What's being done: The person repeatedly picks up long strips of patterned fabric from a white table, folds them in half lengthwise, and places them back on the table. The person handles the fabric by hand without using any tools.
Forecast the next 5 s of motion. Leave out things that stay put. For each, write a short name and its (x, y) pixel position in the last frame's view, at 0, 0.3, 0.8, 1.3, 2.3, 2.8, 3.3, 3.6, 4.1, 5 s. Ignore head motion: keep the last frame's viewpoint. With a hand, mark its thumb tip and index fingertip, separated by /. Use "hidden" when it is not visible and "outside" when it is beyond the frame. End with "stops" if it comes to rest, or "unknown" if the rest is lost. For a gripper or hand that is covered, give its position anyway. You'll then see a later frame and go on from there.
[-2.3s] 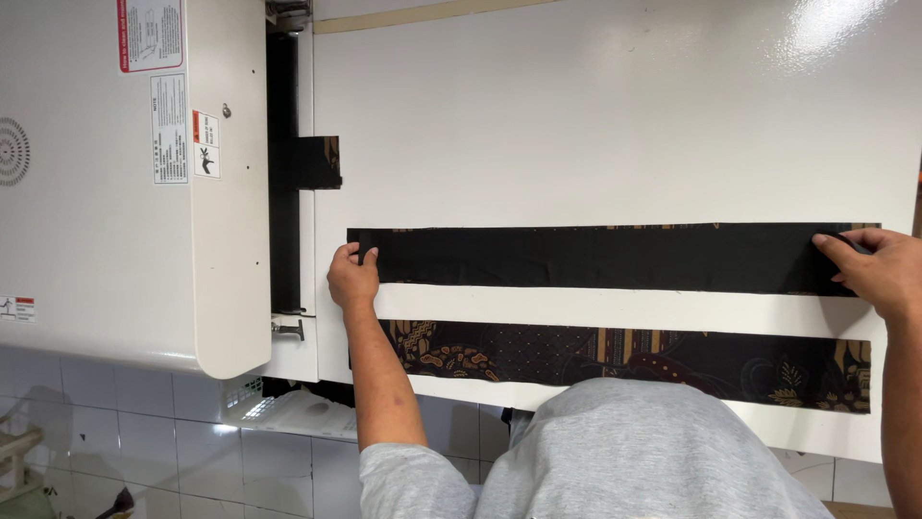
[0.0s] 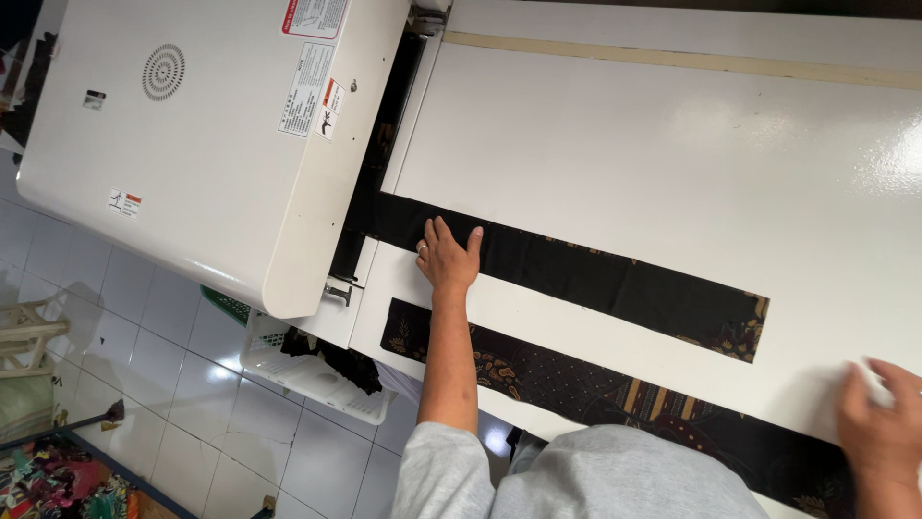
black-lined patterned fabric strip: (565, 271) (557, 270) (528, 260) stops
patterned batik fabric strip: (634, 399) (634, 399) (630, 401) (627, 393) (648, 263) (662, 215) stops
left hand: (481, 232)/(437, 221) (470, 283)/(423, 271) (404, 323)/(386, 326) (386, 316)/(384, 324) (398, 166)/(398, 178) (435, 194)/(399, 168) (446, 209)/(415, 184) (461, 205)/(432, 178) (472, 215)/(443, 184) (516, 248)/(496, 200)

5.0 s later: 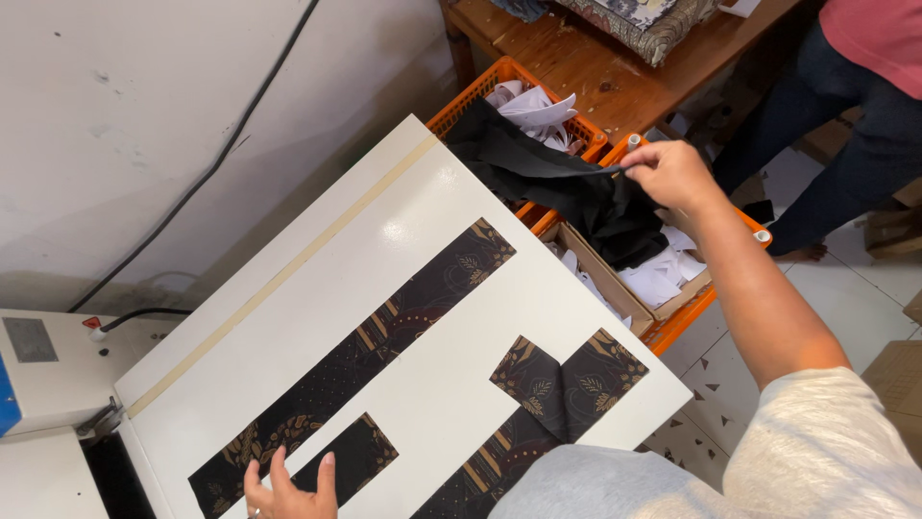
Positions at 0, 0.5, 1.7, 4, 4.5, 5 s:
patterned batik fabric strip: (357, 353) (357, 353) (357, 353) (419, 255) (388, 272) (350, 309)
plain black fabric strip: (540, 161) (457, 377) (344, 377) (312, 359) (283, 377) (255, 402)
left hand: (331, 460)/(279, 453) (505, 407)/(499, 391) outside (265, 404)/(234, 437) (275, 399)/(235, 427) (446, 319)/(395, 309)
right hand: (632, 173)/(623, 165) (495, 420)/(453, 382) (526, 198)/(526, 198) unknown

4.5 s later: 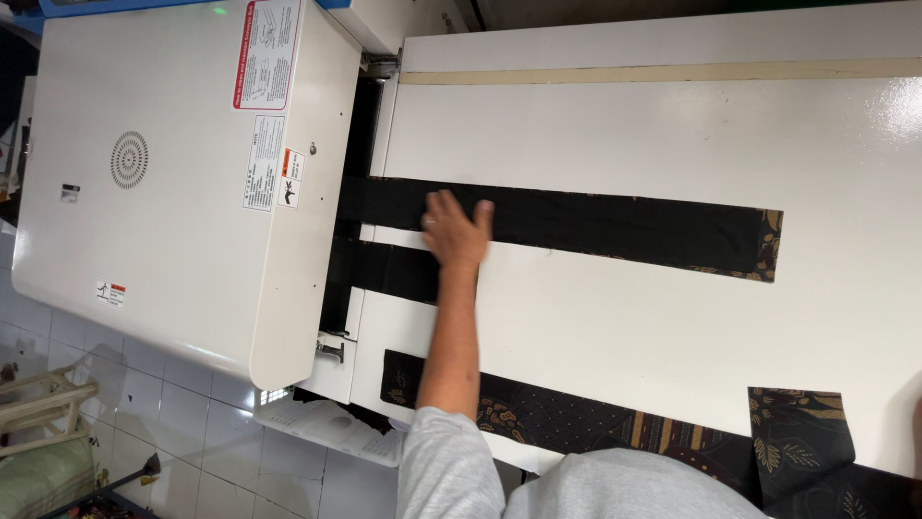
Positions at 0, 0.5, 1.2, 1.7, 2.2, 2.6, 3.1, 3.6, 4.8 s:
patterned batik fabric strip: (769, 245) (733, 260) stops
plain black fabric strip: (555, 222) (530, 227) stops
patterned batik fabric strip: (627, 428) (627, 428) (641, 469) (637, 420) (608, 331) (615, 334) stops
plain black fabric strip: hidden hidden hidden hidden hidden outside outside (692, 438) (573, 361)
left hand: (489, 205)/(441, 192) (705, 310)/(662, 247) (710, 480)/(742, 430) (440, 414)/(445, 391) (394, 299)/(383, 275) (430, 316)/(406, 290) (601, 345)/(599, 329) (607, 335)/(641, 339) (366, 318)/(366, 297)

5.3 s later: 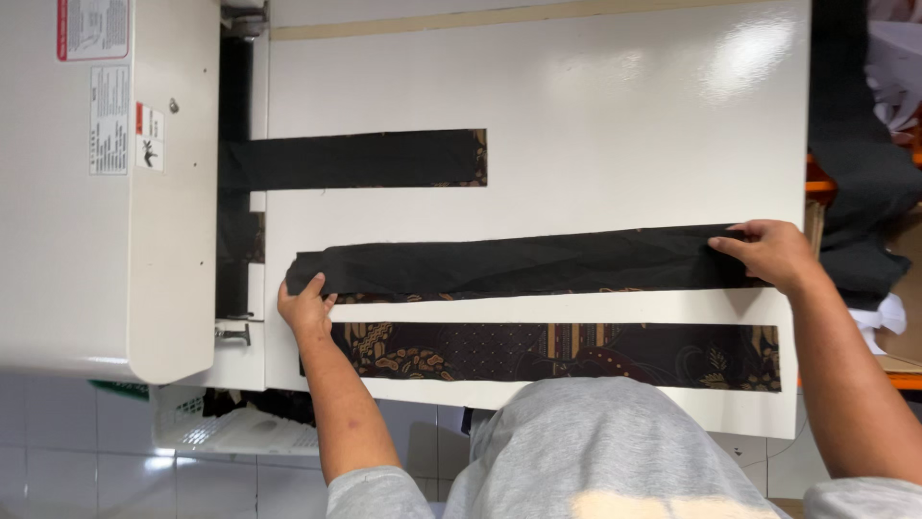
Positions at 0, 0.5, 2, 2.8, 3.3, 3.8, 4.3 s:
patterned batik fabric strip: (533, 291) (533, 291) (613, 280) (647, 253) (632, 242) (583, 259) (583, 259)
plain black fabric strip: (526, 264) (542, 268) (530, 260) (471, 244) (453, 244) (413, 243) (413, 243)
left hand: (321, 279)/(303, 271) (312, 277)/(302, 277) (396, 277)/(358, 268) (336, 209)/(289, 216) (370, 248)/(320, 244) (341, 332)/(295, 342) (312, 359)/(297, 364)
right hand: (712, 247)/(731, 243) (744, 238)/(756, 245) (758, 239)/(782, 229) (748, 255)/(760, 255) (568, 304)/(577, 261) (603, 310)/(620, 256) (638, 319)/(657, 282)

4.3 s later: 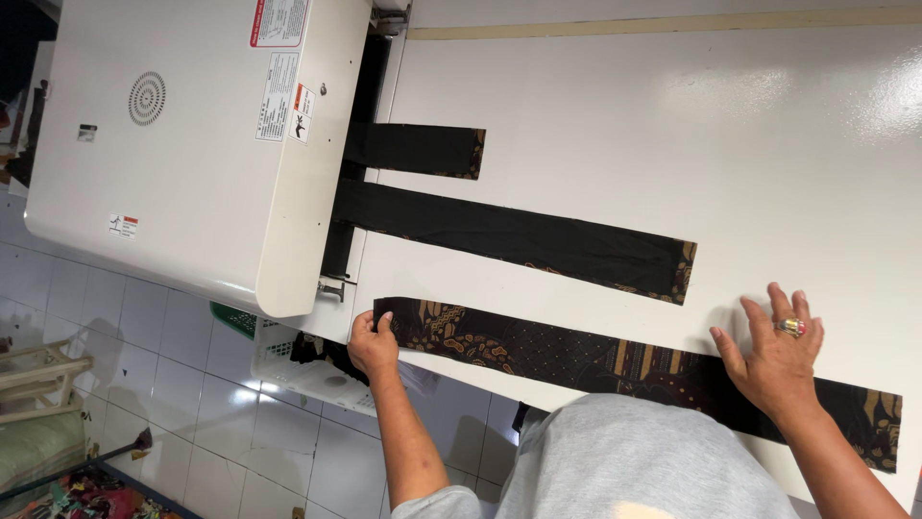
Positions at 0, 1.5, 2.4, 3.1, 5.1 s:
patterned batik fabric strip: (622, 366) (458, 307) (657, 160) (687, 150) (687, 150)
plain black fabric strip: hidden hidden hidden outside (746, 285)
left hand: (389, 314)/(377, 315) (410, 308)/(418, 296) (420, 142)/(399, 137) (479, 202)/(451, 175) unknown
right hand: (716, 337)/(744, 303) (498, 359)/(481, 322) (890, 188)/outside outside outside

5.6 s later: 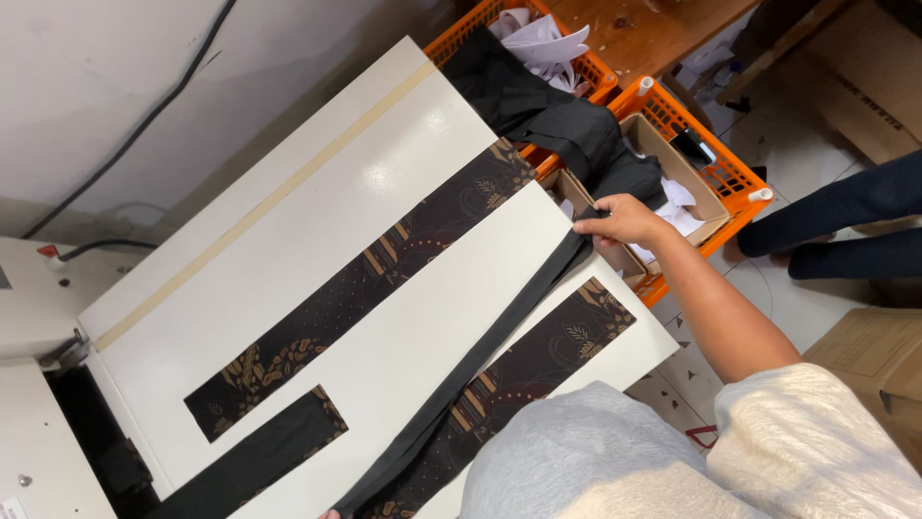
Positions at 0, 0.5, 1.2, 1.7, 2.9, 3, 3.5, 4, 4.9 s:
patterned batik fabric strip: (367, 274) (367, 274) (367, 274) (367, 274) (296, 359) (301, 361) (378, 270) (474, 157) (401, 242)
plain black fabric strip: (473, 363) (465, 359) (458, 358) (458, 359) (393, 260) (399, 258) (386, 272) (375, 281) (320, 321)
left hand: (320, 489)/(319, 495) (326, 485)/(324, 492) (299, 498)/(308, 489) (308, 492)/(307, 487) (225, 405)/(204, 411) (225, 407)/(206, 414) (214, 409)/(196, 414) (324, 349)/(279, 354) (217, 383)/(185, 413)
right hand: (578, 227)/(586, 227) (576, 223)/(596, 232) (581, 207)/(580, 217) (583, 201)/(583, 201) (520, 146)/(535, 117) (528, 145)/(542, 117) (526, 160)/(533, 137) (542, 193)/(552, 178) (566, 207)/(573, 214)

